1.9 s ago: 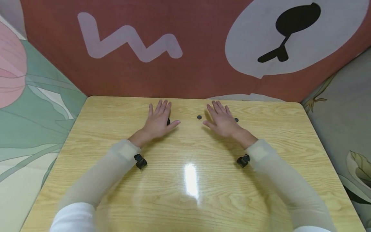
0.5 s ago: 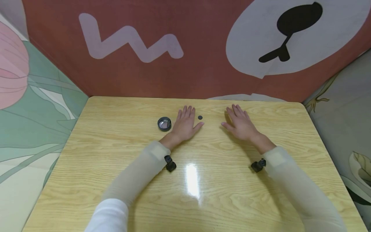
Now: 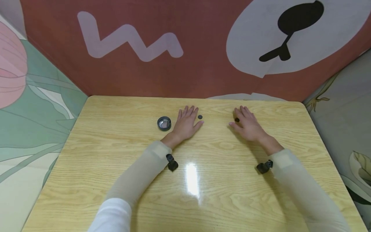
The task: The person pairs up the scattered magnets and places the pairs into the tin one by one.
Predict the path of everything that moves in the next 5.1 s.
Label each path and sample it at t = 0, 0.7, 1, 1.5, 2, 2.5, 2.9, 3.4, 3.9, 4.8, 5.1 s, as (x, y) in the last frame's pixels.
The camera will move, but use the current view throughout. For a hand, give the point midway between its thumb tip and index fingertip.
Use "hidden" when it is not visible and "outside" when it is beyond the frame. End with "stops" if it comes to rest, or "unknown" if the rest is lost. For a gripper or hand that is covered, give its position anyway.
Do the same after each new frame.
small dark round magnet: (200, 117) (200, 117) (200, 117) (200, 117) (200, 118) (201, 118) (201, 118) (201, 118) (203, 118) (207, 119) (210, 120)
left hand: (202, 114) (203, 116) (203, 117) (201, 118) (201, 118) (202, 119) (202, 119) (203, 118) (204, 118) (209, 120) (212, 121)

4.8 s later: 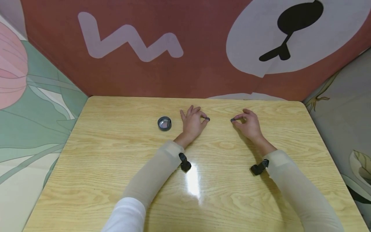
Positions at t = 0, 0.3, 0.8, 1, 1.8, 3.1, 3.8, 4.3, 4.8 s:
small dark round magnet: (208, 119) (211, 120) (215, 121) stops
small dark round magnet: (233, 120) (232, 120) (228, 121) (228, 121) (223, 123) (218, 123) stops
left hand: (209, 119) (212, 120) (216, 122) (217, 122) stops
right hand: (237, 121) (235, 122) (232, 123) (232, 123) (227, 124) (221, 123) stops

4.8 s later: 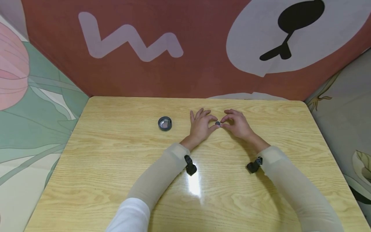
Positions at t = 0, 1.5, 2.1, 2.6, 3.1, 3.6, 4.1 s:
left hand: (220, 123) (220, 121) (217, 114) (210, 111) (194, 109) (181, 110) (171, 114)

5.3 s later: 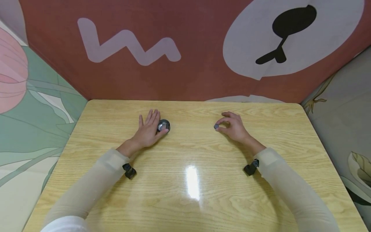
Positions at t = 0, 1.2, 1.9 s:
small dark round magnet: (216, 127) (210, 121) (192, 120)
small dark round magnet: (216, 126) (210, 120) (192, 120)
right hand: (219, 128) (211, 122) (193, 121)

